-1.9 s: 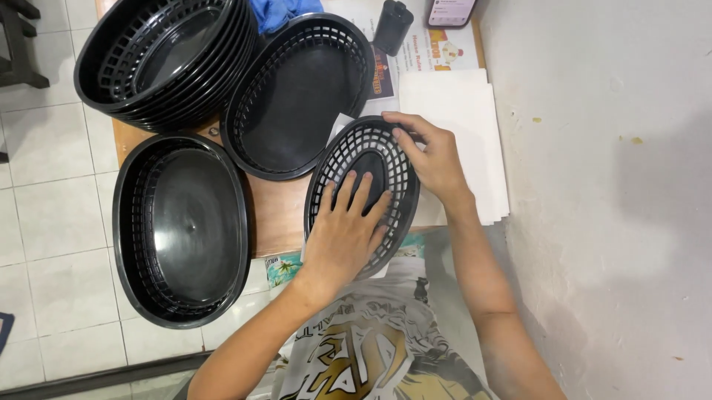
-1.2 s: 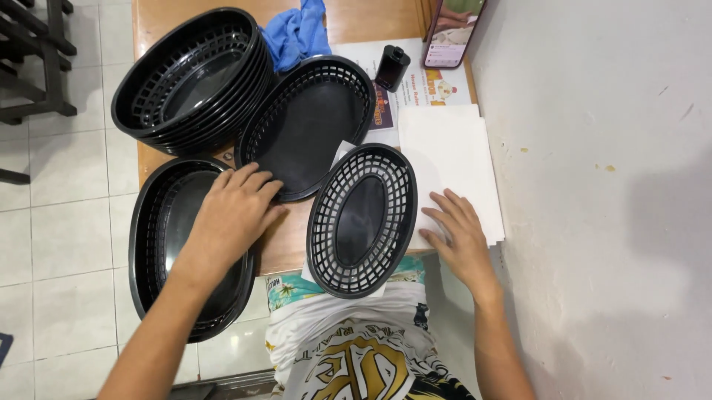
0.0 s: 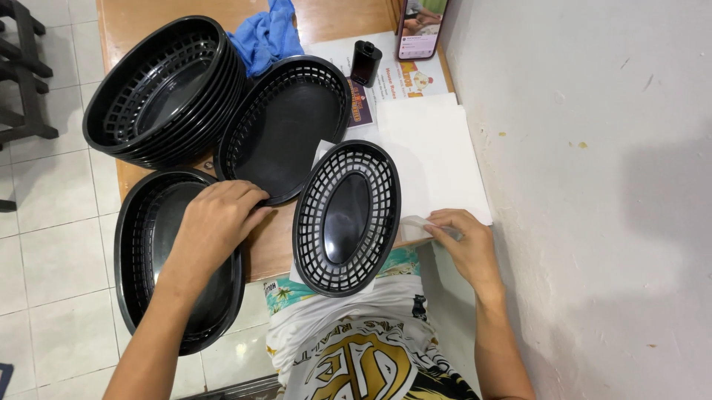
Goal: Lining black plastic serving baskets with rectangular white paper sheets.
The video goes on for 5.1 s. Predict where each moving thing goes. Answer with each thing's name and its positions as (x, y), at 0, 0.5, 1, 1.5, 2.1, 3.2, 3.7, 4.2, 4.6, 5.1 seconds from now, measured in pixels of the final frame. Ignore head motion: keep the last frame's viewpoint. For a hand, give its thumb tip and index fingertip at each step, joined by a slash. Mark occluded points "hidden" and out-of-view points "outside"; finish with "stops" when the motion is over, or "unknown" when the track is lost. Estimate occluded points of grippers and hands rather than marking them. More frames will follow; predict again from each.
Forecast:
white paper sheet: (434, 167) (427, 170) (365, 184) (354, 220) (348, 223) (347, 220) (357, 226) (367, 244) (353, 220) (386, 246)
large black oval basket: (283, 130) (283, 130) (283, 130) (283, 130) (283, 130) (283, 126) (282, 117) (227, 121) (223, 142) (301, 179)
left hand: (266, 211)/(264, 199) (285, 276)/(285, 256) (309, 279)/(300, 255) (295, 271)/(301, 265) (287, 280)/(292, 274) (265, 203)/(264, 193) (257, 190)/(255, 182) (200, 239)/(198, 239) (228, 262)/(225, 257) (310, 302)/(309, 299)
right hand: (428, 229)/(428, 226) (478, 165)/(477, 167) (351, 246)/(339, 238) (332, 268)/(327, 248) (406, 172)/(407, 185) (483, 211)/(464, 212) (430, 207)/(414, 213) (416, 182)/(416, 190) (406, 173)/(405, 180) (403, 167)/(401, 171)

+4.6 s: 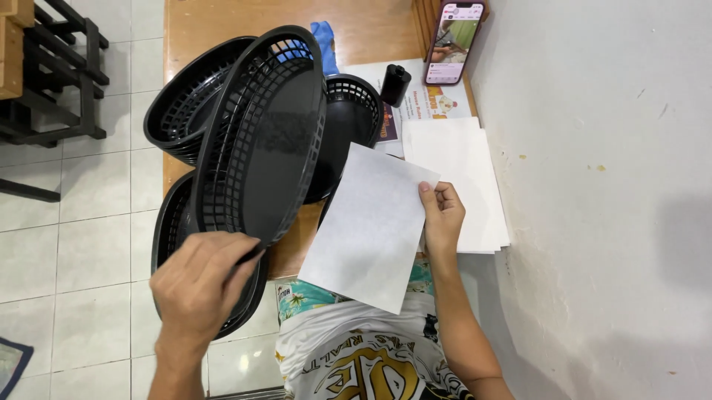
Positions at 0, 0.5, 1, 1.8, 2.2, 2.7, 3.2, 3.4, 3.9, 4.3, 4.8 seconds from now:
white paper sheet: (369, 228) (400, 255) (392, 297) (393, 297) (349, 261) (359, 241) (367, 221) (369, 218) (361, 226) (355, 225) (354, 227)
large black oval basket: (261, 139) (327, 178) (375, 211) (359, 216) (299, 83) (312, 125) (310, 131) stops
small black oval lattice basket: (187, 94) (187, 94) (187, 94) (187, 94) (187, 94) (187, 94) (187, 94) (187, 94) (187, 94) (201, 91) (165, 79)
left hand: (255, 246)/(253, 241) (325, 292)/(325, 289) (367, 295)/(371, 296) (353, 290)/(358, 281) (304, 168)/(308, 162) (309, 196)/(305, 187) (303, 213)/(295, 209) (319, 258)/(297, 280) (303, 286)/(295, 301) (182, 145)/(177, 126) (172, 134)/(166, 128)
right hand: (424, 185)/(422, 192) (421, 179)/(419, 183) (438, 176)/(425, 174) (465, 186)/(454, 188) (389, 229)/(403, 199) (413, 201)/(416, 193) (409, 165)/(407, 167) (412, 166)/(407, 170) (405, 172)/(407, 172) stops

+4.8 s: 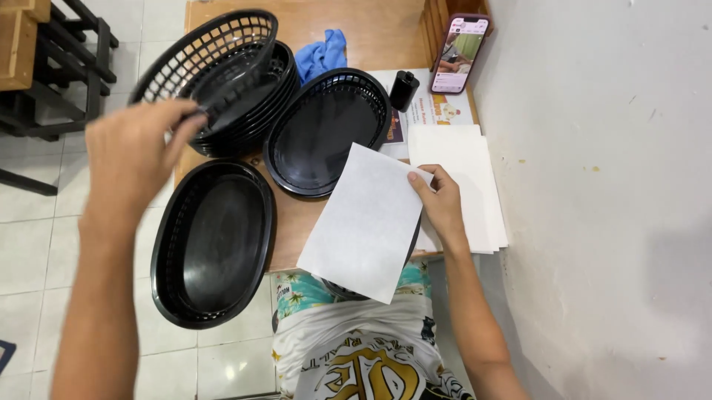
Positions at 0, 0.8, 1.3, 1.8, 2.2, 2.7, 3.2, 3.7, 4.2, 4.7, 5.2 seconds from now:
small black oval lattice basket: (208, 69) (376, 221) (371, 223) (376, 217) (381, 216) (375, 193) stops
white paper sheet: (458, 176) (458, 176) (458, 176) (458, 176) (458, 176) (456, 165) (400, 148) (345, 178) (347, 201) (361, 201) (367, 204)
left hand: (204, 122)/(199, 116) (403, 309)/(379, 283) (398, 246)/(386, 203) (393, 264)/(382, 231) (390, 264)/(381, 232) (363, 291)/(370, 273) (310, 267)/(318, 270) (325, 253)/(313, 251) (313, 247)/(318, 233) (323, 250)/(327, 238) (328, 257)/(330, 240)
right hand: (412, 174)/(414, 174) (423, 173)/(413, 175) (457, 181)/(452, 180) (436, 251)/(438, 219) (451, 253)/(448, 232) (467, 235)/(464, 231) (399, 211)/(394, 202) (343, 268)/(338, 255) (398, 177)/(405, 165) (419, 165)/(422, 176) (425, 168)/(429, 185)

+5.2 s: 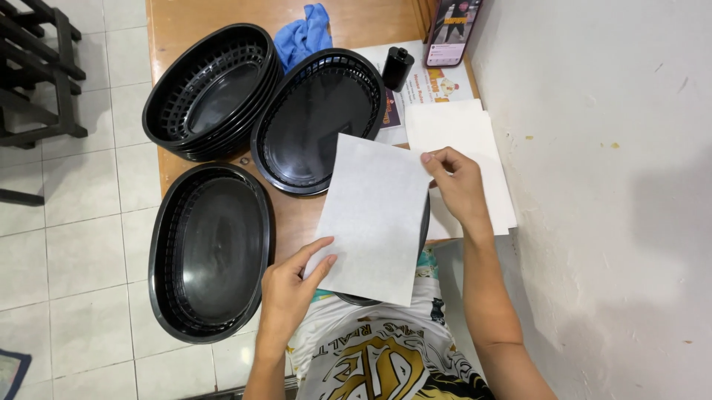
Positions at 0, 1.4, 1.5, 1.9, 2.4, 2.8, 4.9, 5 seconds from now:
small black oval lattice basket: (209, 86) (208, 85) (209, 84) (210, 110) (380, 226) (384, 224) (371, 225) (371, 225)
left hand: (332, 260)/(332, 241) (201, 141)/(199, 130) (201, 136)/(200, 127) (245, 189)/(230, 192) (394, 289)/(389, 290) (422, 292)/(412, 257) unknown
right hand: (425, 155)/(431, 173) (423, 160)/(428, 178) (422, 159)/(427, 178) (424, 161)/(427, 178) (426, 162)/(422, 175) (424, 163)/(418, 173) (462, 235)/(457, 220) (468, 234)/(460, 224)

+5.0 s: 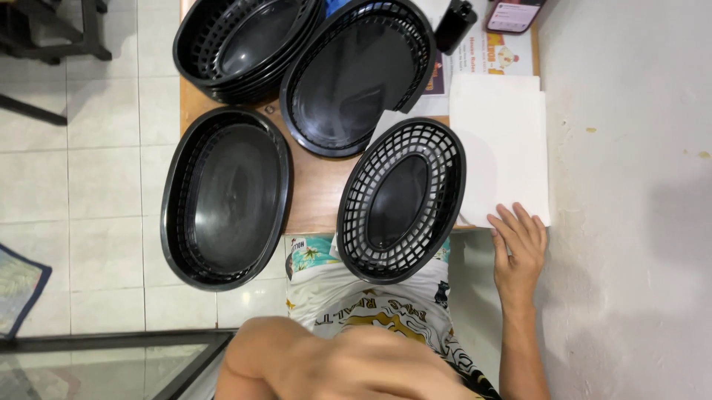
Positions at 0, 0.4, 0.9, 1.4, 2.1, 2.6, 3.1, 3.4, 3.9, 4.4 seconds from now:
white paper sheet: (501, 156) (504, 158) (498, 157) (501, 151) (413, 179) (406, 198) (406, 198) (399, 201) (395, 195) (400, 212)
small black oval lattice basket: (245, 31) (245, 31) (237, 15) outside (186, 49) (220, 68) (244, 81) (245, 92) (309, 121) (406, 189)
left hand: outside (208, 106)/(198, 75) (194, 85)/(195, 73) (162, 79)/(167, 68) (153, 158)/(157, 158) (179, 168)/(181, 170) (203, 181)/(206, 183) (206, 197)/(209, 201) (286, 238)/(284, 233) (355, 264)/(365, 266)
right hand: (496, 227)/(490, 216) (493, 220)/(495, 216) (498, 220)/(498, 213) (530, 198)/(535, 204) (361, 234)/(359, 233) (344, 264)/(347, 257) (343, 278)/(345, 266) (449, 243)/(448, 198) (471, 148)/(479, 175) (459, 153)/(455, 152)

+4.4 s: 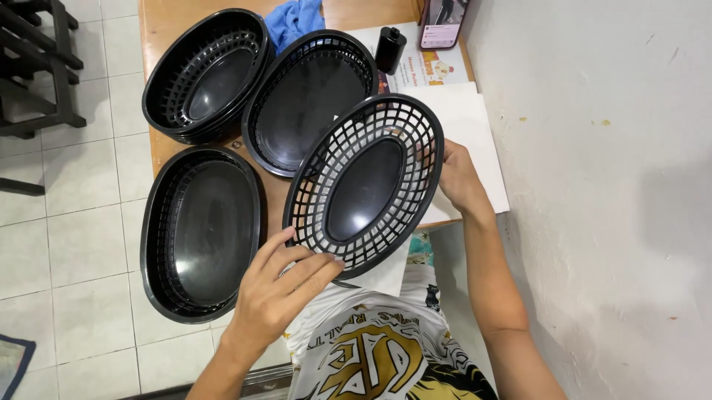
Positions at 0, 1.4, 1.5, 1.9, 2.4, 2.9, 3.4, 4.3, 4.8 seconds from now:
small black oval lattice basket: (364, 187) (370, 196) (369, 195) (366, 201) (364, 203) (362, 206) stops
white paper sheet: (467, 128) (467, 128) (467, 128) (467, 128) (467, 128) (467, 128) (467, 128) (458, 140) (451, 146)
left hand: (327, 261)/(336, 261) (352, 264)/(365, 262) (354, 265)/(367, 264) (384, 298)/(373, 263) (379, 234)/(386, 201) (376, 236)/(382, 203) (206, 135)/(202, 109) (159, 109)/(155, 104) (170, 127)/(168, 122)
right hand: (415, 154)/(412, 153) (423, 147)/(431, 170) (423, 147)/(430, 170) (422, 147)/(421, 166) (418, 144)/(417, 163) (452, 156)/(444, 166) (437, 229)/(439, 207) (459, 213)/(457, 205) (455, 213)/(456, 208)

